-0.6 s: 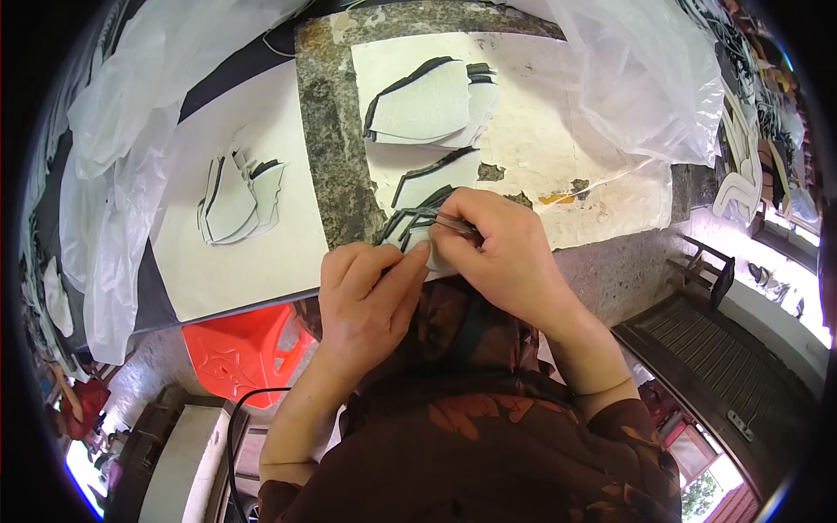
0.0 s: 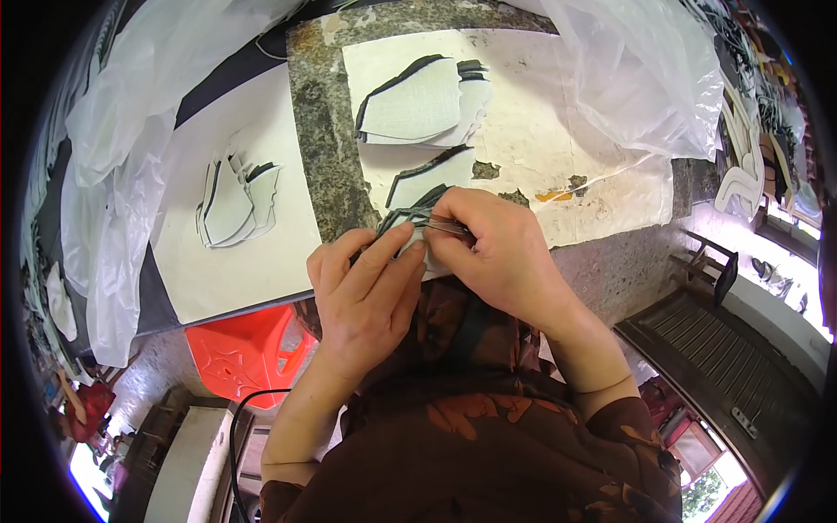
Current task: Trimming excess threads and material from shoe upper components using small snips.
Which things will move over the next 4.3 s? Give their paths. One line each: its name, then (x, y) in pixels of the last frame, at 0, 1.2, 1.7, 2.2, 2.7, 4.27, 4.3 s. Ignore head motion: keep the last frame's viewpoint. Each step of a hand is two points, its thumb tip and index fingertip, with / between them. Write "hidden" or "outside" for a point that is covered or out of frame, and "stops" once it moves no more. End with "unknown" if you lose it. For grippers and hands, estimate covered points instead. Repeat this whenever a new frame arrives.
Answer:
small metal thread snips: (451, 228) (470, 214) (485, 207) (489, 192) (492, 178) (517, 195) (517, 194)
grey shoe upper piece with black trim: (424, 251) (432, 247) (441, 241) (449, 239) (454, 237) (444, 240) (443, 239)
left hand: (408, 268)/(415, 248) (411, 261)/(421, 233) (415, 271)/(431, 230) (420, 270)/(442, 226) (420, 265)/(454, 216) (424, 246)/(412, 225) (424, 245)/(412, 225)
right hand: (437, 232)/(449, 225) (454, 220)/(466, 211) (474, 214)/(482, 205) (480, 202)/(488, 190) (482, 187)/(491, 182) (481, 205)/(483, 187) (481, 205)/(483, 188)

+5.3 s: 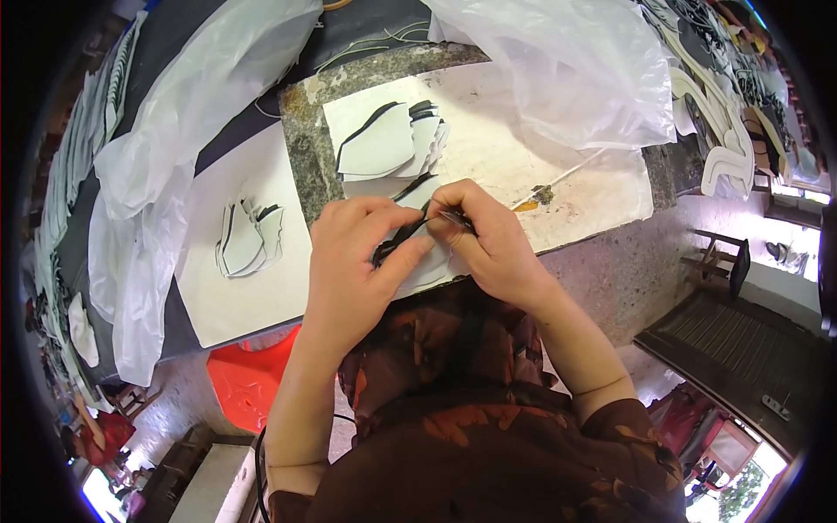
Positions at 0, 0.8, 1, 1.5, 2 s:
right hand: (434, 225)/(434, 211) (473, 219)/(448, 194) (464, 214)/(440, 185) (451, 219)/(432, 204) (435, 226)/(429, 213)

